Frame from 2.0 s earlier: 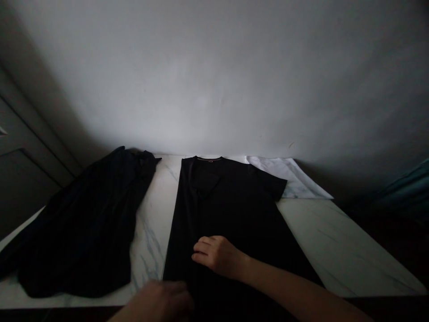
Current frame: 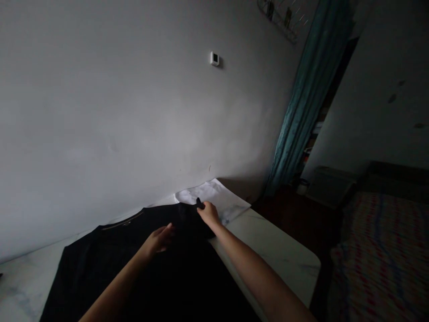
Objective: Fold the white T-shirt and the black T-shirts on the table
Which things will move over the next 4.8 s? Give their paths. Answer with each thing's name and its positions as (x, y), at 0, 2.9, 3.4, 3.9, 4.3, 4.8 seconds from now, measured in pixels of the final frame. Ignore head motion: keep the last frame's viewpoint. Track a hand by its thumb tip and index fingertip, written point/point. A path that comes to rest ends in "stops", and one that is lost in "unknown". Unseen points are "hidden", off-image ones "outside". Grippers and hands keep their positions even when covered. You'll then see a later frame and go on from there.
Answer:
black T-shirt: (151, 286) (129, 308) (129, 305) (131, 309) (132, 313) outside
left hand: (171, 222)/(173, 229) (160, 211)/(156, 211) (150, 226)/(144, 224) unknown
right hand: (197, 209)/(198, 207) (166, 257)/(162, 245) (162, 254)/(162, 238) (162, 254)/(161, 238) (162, 255)/(161, 238) outside/(161, 295)

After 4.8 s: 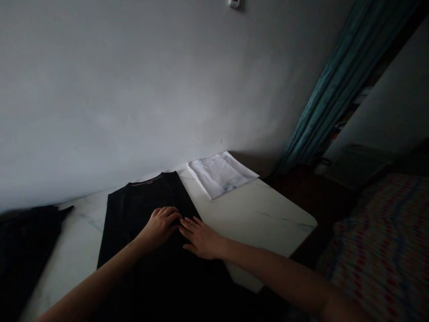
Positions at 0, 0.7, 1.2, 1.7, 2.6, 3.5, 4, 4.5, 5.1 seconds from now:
black T-shirt: (158, 259) (155, 267) (154, 261) (160, 253) (158, 227) (159, 250) (162, 251) (161, 241) (159, 229)
left hand: (176, 225)/(182, 219) (205, 285)/(205, 288) (195, 319)/(200, 315) (139, 225)/(141, 212) (120, 196)/(116, 195) (132, 244)/(132, 223) (143, 207)/(143, 203) unknown
right hand: (182, 246)/(178, 228) outside (199, 262)/(189, 243) (176, 217)/(174, 205) (176, 175)/(177, 173) (173, 223)/(173, 204) (173, 210)/(167, 207) (163, 188)/(159, 185) (158, 194)/(158, 186)

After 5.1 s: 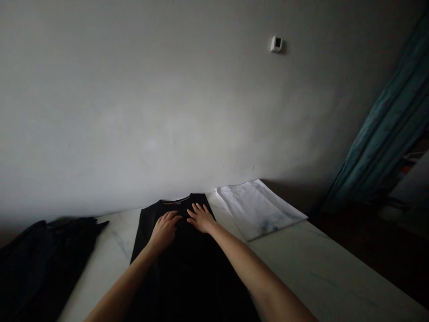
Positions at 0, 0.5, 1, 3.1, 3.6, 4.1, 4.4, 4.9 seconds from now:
black T-shirt: (186, 268) (183, 280) (183, 280) outside outside outside stops
left hand: (171, 230)/(180, 217) (177, 233)/(185, 222) (156, 232)/(158, 219) outside outside outside outside outside/(134, 321)
right hand: (186, 221)/(187, 211) (182, 285)/(177, 256) (170, 260)/(171, 236) outside (239, 321)/(237, 317) (238, 310)/(235, 309) (238, 309)/(237, 310) (236, 298)/(236, 287)

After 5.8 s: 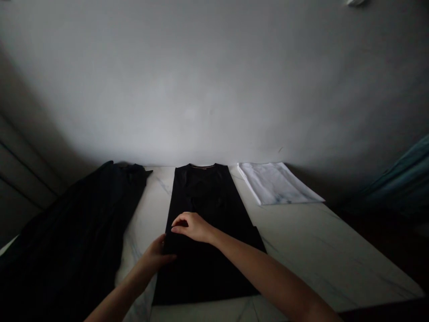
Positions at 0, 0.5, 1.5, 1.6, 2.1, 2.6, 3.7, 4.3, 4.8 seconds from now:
black T-shirt: (209, 234) (207, 231) (204, 192) (203, 188) (203, 193) (203, 193) (205, 213) (203, 208) (204, 208)
left hand: (177, 255)/(175, 237) (183, 233)/(179, 228) (180, 170)/(179, 170) (183, 159)/(183, 161) (184, 162)/(182, 161) (177, 182)/(170, 183) (166, 222)/(161, 223) (175, 182)/(173, 181) (173, 183)/(173, 183)
right hand: (173, 230)/(174, 227) (249, 230)/(252, 224) (231, 164)/(228, 165) (225, 158)/(224, 158) (222, 164)/(223, 164) unknown

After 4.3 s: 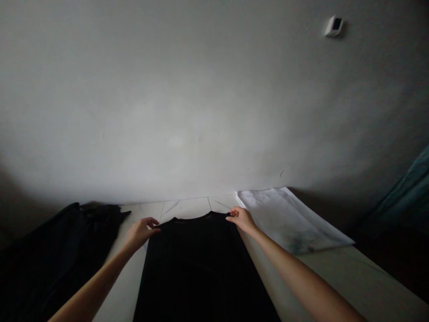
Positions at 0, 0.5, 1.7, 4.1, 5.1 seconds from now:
black T-shirt: (198, 267) (199, 267) (200, 274) (350, 274) (273, 232)
left hand: (159, 229)/(157, 226) (156, 232)/(156, 231) (179, 244)/(185, 228) (282, 233)/(277, 223) (239, 193)/(236, 196)
right hand: (226, 218)/(228, 214) (226, 218)/(227, 218) (210, 229)/(209, 215) (420, 220)/(396, 217) (286, 189)/(286, 189)

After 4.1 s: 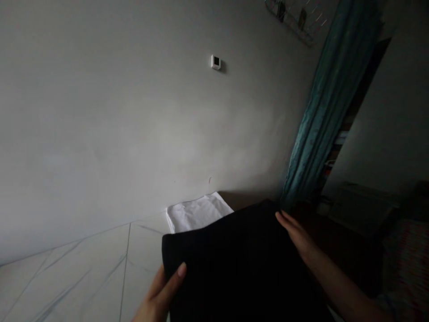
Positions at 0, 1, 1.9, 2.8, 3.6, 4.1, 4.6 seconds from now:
black T-shirt: (241, 273) (208, 242) (210, 230) stops
left hand: (174, 258)/(183, 243) (171, 211)/(169, 214) (189, 268)/(185, 254) (145, 307)/(161, 278) outside outside outside
right hand: (272, 210)/(266, 209) (217, 195)/(217, 196) (254, 231)/(255, 229) (194, 250)/(198, 227) outside outside outside

